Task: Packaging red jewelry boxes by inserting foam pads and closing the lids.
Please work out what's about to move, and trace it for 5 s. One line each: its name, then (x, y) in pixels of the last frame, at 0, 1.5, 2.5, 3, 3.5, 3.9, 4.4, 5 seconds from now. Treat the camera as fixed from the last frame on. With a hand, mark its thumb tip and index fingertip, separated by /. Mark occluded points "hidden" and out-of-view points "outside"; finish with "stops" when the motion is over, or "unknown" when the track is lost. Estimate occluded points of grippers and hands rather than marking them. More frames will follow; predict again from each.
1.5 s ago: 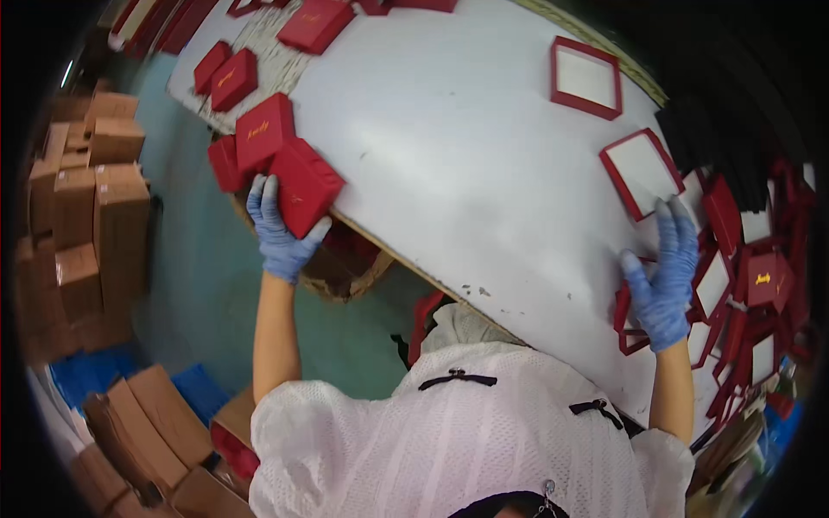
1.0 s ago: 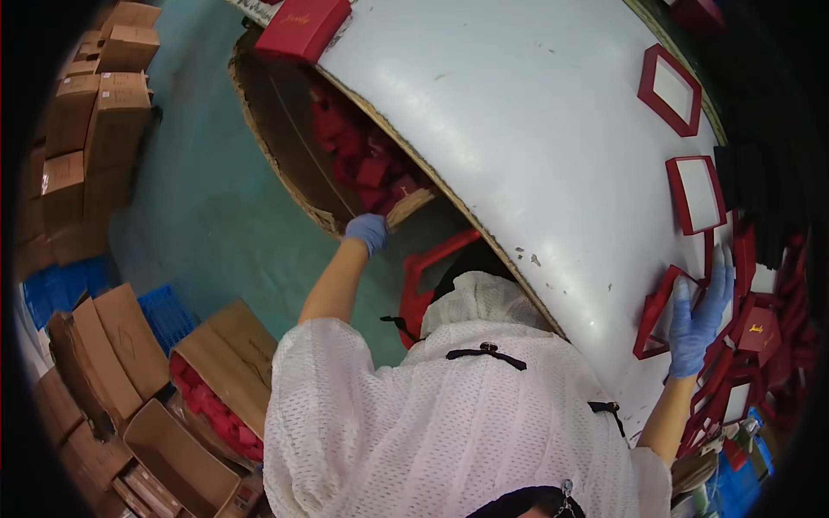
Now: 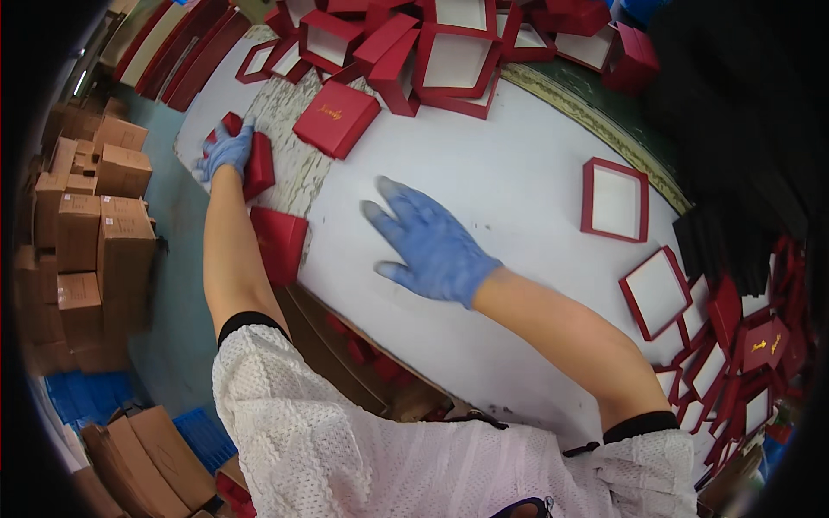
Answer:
red box base: (290, 60) (371, 72) (551, 353) (596, 371) (574, 391) (562, 375) hidden hidden
black foam pad: hidden hidden hidden (581, 346) (552, 371) hidden hidden hidden
red jewelry box lid: (655, 293) (655, 293) (655, 293) (655, 293) (617, 361) (564, 360) (442, 332) (442, 332)
red box base: hidden hidden (572, 184) (572, 184) (572, 184) (572, 184) (571, 166) (578, 382)
left hand: (253, 121)/(217, 125) (374, 84)/(357, 82) (511, 376)/(517, 358) (555, 396)/(595, 323) (524, 379)/(572, 341) (522, 380)/(571, 325) (533, 197)/(555, 173) (546, 409)/(590, 342)
right hand: (382, 265)/(374, 203) (288, 301)/(278, 269) (723, 237)/(730, 224) (579, 386)/(574, 366) (654, 336)/(646, 312) (558, 349)/(588, 305) (716, 222)/(723, 227) (565, 401)/(557, 383)

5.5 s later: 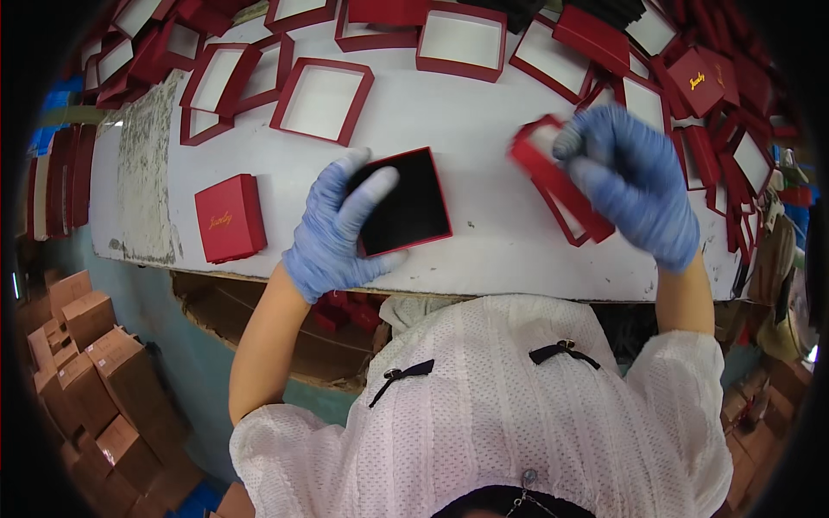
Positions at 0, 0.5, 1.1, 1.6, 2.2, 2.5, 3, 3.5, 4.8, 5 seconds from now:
red box base: (402, 201) (387, 183) (417, 222) hidden hidden hidden hidden hidden hidden hidden
black foam pad: (403, 201) (389, 183) hidden hidden hidden hidden hidden hidden hidden hidden
red jewelry box lid: (560, 175) (501, 180) (416, 209) (249, 239) (249, 239) (249, 239) (249, 239) hidden hidden hidden
red box base: (321, 101) (321, 101) (321, 101) (321, 101) (365, 161) (360, 161) (417, 203) hidden hidden hidden
red jewelry box lid: (573, 223) (573, 223) (573, 223) (573, 223) (567, 175) (516, 155) (414, 188) (214, 172) stops
red box base: (219, 78) (219, 78) (219, 78) (219, 78) (219, 78) (219, 78) (219, 78) (225, 65) (412, 190) (416, 196)
red jewelry box lid: (552, 58) (552, 58) (552, 58) (552, 58) (552, 58) (552, 58) (552, 58) (552, 58) (418, 184) (417, 188)
left hand: (402, 252)/(388, 174) (401, 232)/(369, 163) (418, 264)/(409, 174) (368, 165)/(297, 80) (380, 214)/(395, 161) (380, 209)/(388, 144) (419, 238)/(416, 149) (256, 84)/(186, 54) (416, 243)/(374, 139) (417, 240)/(416, 152)
right hand: (573, 174)/(577, 163) (514, 228)/(493, 191) (411, 221)/(419, 136) outside (527, 235)/(517, 187) (548, 194)/(547, 157) (413, 176)/(415, 129) outside (399, 176)/(405, 130) (406, 221)/(408, 131)

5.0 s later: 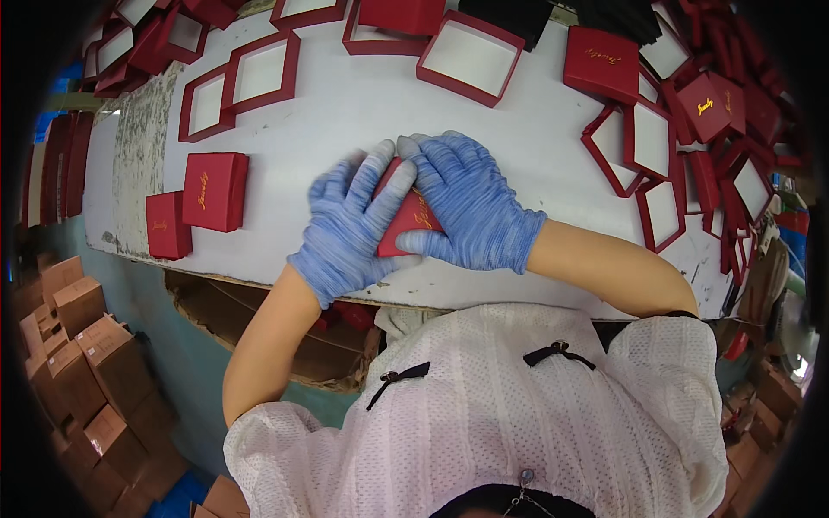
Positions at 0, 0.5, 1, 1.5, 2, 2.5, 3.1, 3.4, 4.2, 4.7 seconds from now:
red jewelry box lid: (414, 207) (274, 203) (274, 203) (274, 203) (274, 203) (274, 203) (274, 203) (274, 203) (274, 203) hidden
red box base: (470, 58) (468, 64) (454, 157) (423, 177) (443, 198) hidden hidden hidden hidden hidden
black foam pad: hidden hidden (457, 167) (426, 178) hidden hidden hidden hidden hidden hidden
red jewelry box lid: (602, 65) (602, 65) (602, 65) (589, 57) (443, 186) (186, 249) stops
red box base: (260, 73) (260, 73) (260, 73) (260, 73) (260, 73) (260, 73) (435, 175) (395, 162) (411, 202) hidden
black foam pad: hidden hidden (505, 31) (505, 31) (505, 31) (507, 27) (431, 185) (401, 171) hidden hidden
red jewelry box lid: (649, 139) (649, 139) (649, 139) (649, 139) (649, 139) (649, 139) (649, 139) (658, 127) (413, 188) (243, 190)
black foam pad: hidden hidden hidden hidden hidden hidden (482, 45) (482, 45) (482, 45) (480, 89)
left hand: (413, 254)/(415, 169) (432, 102)/(440, 68) (465, 222)/(473, 143) (418, 238)/(443, 185) (445, 239)/(434, 132) (307, 198)/(261, 109) (437, 248)/(435, 163) (404, 234)/(427, 173) (424, 246)/(410, 139) (257, 230)/(201, 148)
right hand: (402, 236)/(407, 146) (508, 19)/(515, 3) (507, 197)/(485, 168) (585, 81)/(597, 31) (452, 243)/(441, 163) (508, 47)/(515, 23) (462, 227)/(436, 203) (644, 161)/(655, 134) (411, 182)/(421, 140) (486, 122)/(497, 93)

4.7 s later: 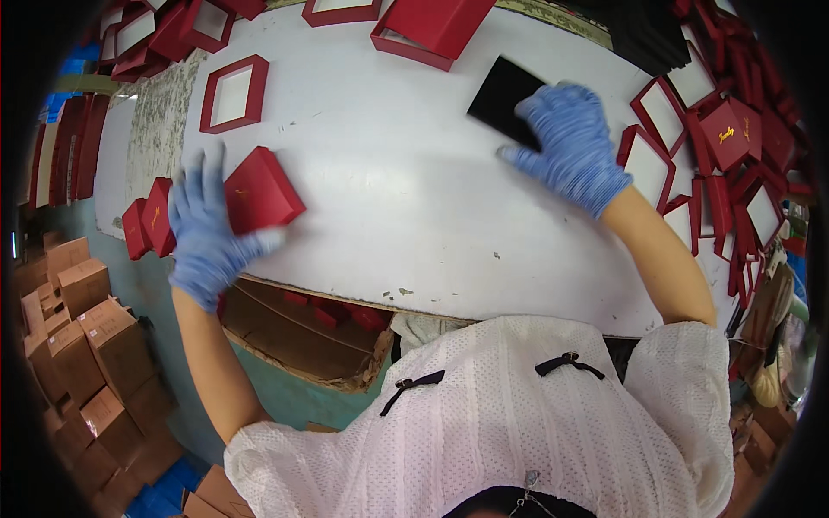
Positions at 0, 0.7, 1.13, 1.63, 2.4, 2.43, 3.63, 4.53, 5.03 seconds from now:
red jewelry box lid: (263, 192) (246, 208) stops
red box base: (234, 95) (427, 174) (473, 199) (490, 205) hidden hidden hidden hidden hidden
black foam pad: (510, 101) (425, 173) (466, 197) hidden hidden hidden hidden hidden hidden
red jewelry box lid: (645, 167) (645, 167) (550, 139) (477, 192) (309, 171) stops
red box base: (437, 23) (437, 23) (437, 23) (437, 23) (506, 108) (513, 137) (489, 171) (497, 191) hidden
red jewelry box lid: (659, 114) (659, 114) (659, 114) (659, 114) (659, 114) (659, 114) (562, 104) (499, 177) (325, 140)
red box base: (408, 45) (408, 45) (408, 45) (408, 45) (408, 45) (408, 45) (408, 45) (408, 45) (400, 29)
left hand: (274, 231)/(218, 144) (421, 236)/(441, 184) (436, 236)/(447, 145) (442, 240)/(458, 145) (499, 168)/(443, 48) (503, 185)/(451, 68) (470, 223)/(509, 159) (462, 227)/(496, 132) (397, 59)/outside
right hand: (513, 135)/(526, 106) (544, 215)/(550, 161) (582, 105)/(566, 108) (478, 180)/(485, 120) (691, 60)/(691, 47) (661, 86)/(659, 71) (608, 78)/(597, 68) (514, 220)/(501, 144) (650, 26)/(656, 7)

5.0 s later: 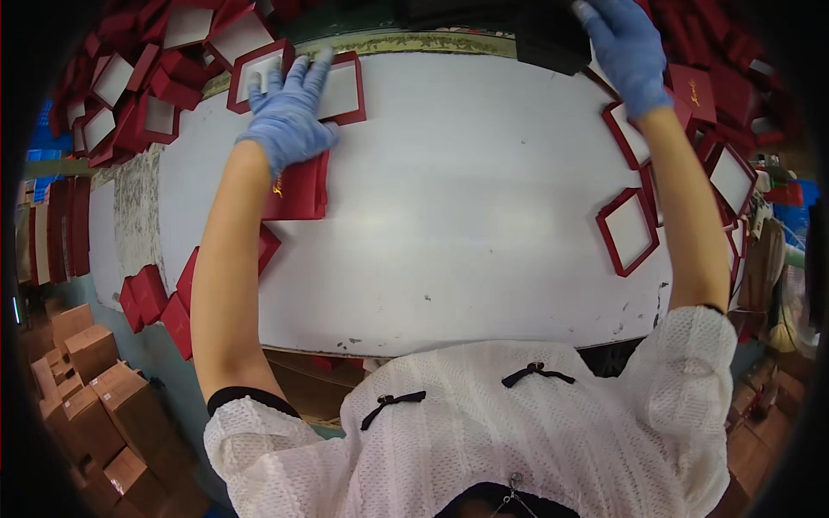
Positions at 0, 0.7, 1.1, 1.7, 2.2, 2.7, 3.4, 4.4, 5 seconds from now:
red box base: (332, 89) (373, 188) (419, 199) (426, 213) hidden hidden hidden hidden hidden
black foam pad: hidden (381, 188) (425, 199) hidden hidden hidden hidden hidden hidden
red jewelry box lid: (668, 117) (662, 113) (529, 141) (427, 199) (157, 222) stops
red box base: (259, 74) (259, 74) (259, 74) (259, 74) (263, 67) (442, 173) (444, 191) hidden hidden
red jewelry box lid: (627, 133) (627, 133) (627, 133) (627, 133) (627, 133) (627, 133) (455, 172) (201, 210) (201, 210)
red box base: (240, 38) (240, 38) (240, 38) (240, 38) (240, 38) (240, 38) (240, 38) (249, 35) (380, 163)
black foam pad: hidden hidden hidden hidden hidden hidden hidden (498, 61) (390, 177)
left hand: (327, 125)/(332, 49) (384, 239)/(408, 190) (418, 253)/(443, 218) (411, 248)/(409, 146) (317, 92)/(260, 55) (450, 223)/(465, 147) (442, 232)/(426, 122) (265, 78)/(227, 34) (390, 227)/(396, 160)
right hand: (566, 24)/outside (667, 142)/(676, 85) (531, 182)/(528, 108) (451, 220)/(440, 142) (578, 28)/(575, 15) (500, 199)/(492, 188) (442, 149)/(436, 130) (517, 92)/(510, 57) (503, 137)/(491, 118)

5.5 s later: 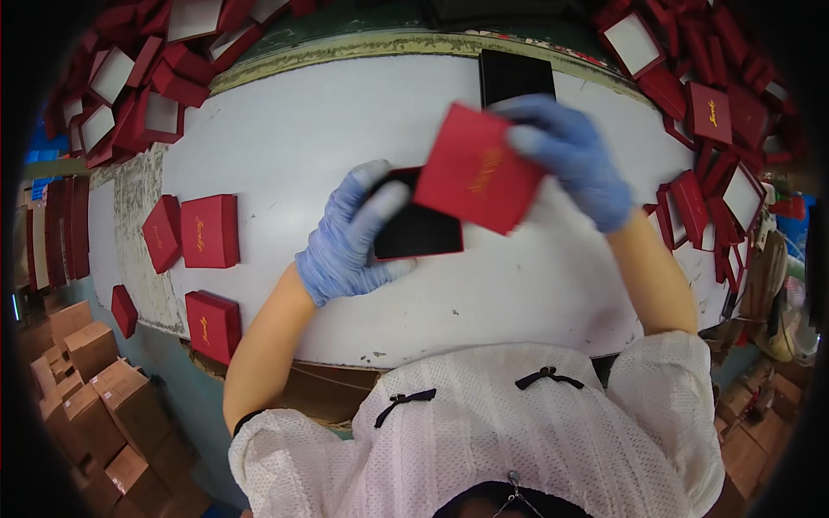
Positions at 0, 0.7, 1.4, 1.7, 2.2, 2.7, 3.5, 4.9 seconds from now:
red jewelry box lid: (481, 168) (246, 179) (185, 258) stops
red box base: hidden (161, 114) (161, 114) (239, 131) (244, 166) (465, 273) (471, 290) hidden
black foam pad: (517, 80) (517, 80) (517, 80) (517, 80) (509, 101) (479, 269) hidden hidden
red jewelry box lid: (649, 241) (649, 241) (649, 241) (649, 241) (649, 241) (649, 241) (479, 282) (270, 287)
red box base: hidden hidden hidden (303, 58) (378, 108) (378, 108) (378, 108) (474, 246)
black foam pad: hidden hidden hidden hidden hidden (518, 149) (518, 149) (470, 244)
red box base: hidden hidden (242, 50) (368, 37) (395, 31) stops
red box base: hidden hidden hidden (257, 57) (281, 63) stops
left hand: (411, 265)/(411, 193) (273, 230)/(237, 164) (182, 46)/(172, 56) (249, 40)/(248, 47) (287, 232)/(240, 174) (468, 315)/(441, 231) (458, 313)/(468, 237) (461, 299)/(494, 259)
right hand: (529, 123)/(513, 109) (478, 137)/(488, 65) (503, 134)/(512, 74) (494, 128)/(503, 69) (523, 127)/(520, 90) (491, 312)/(477, 297) (484, 241)/(472, 217) (653, 234)/(663, 222)

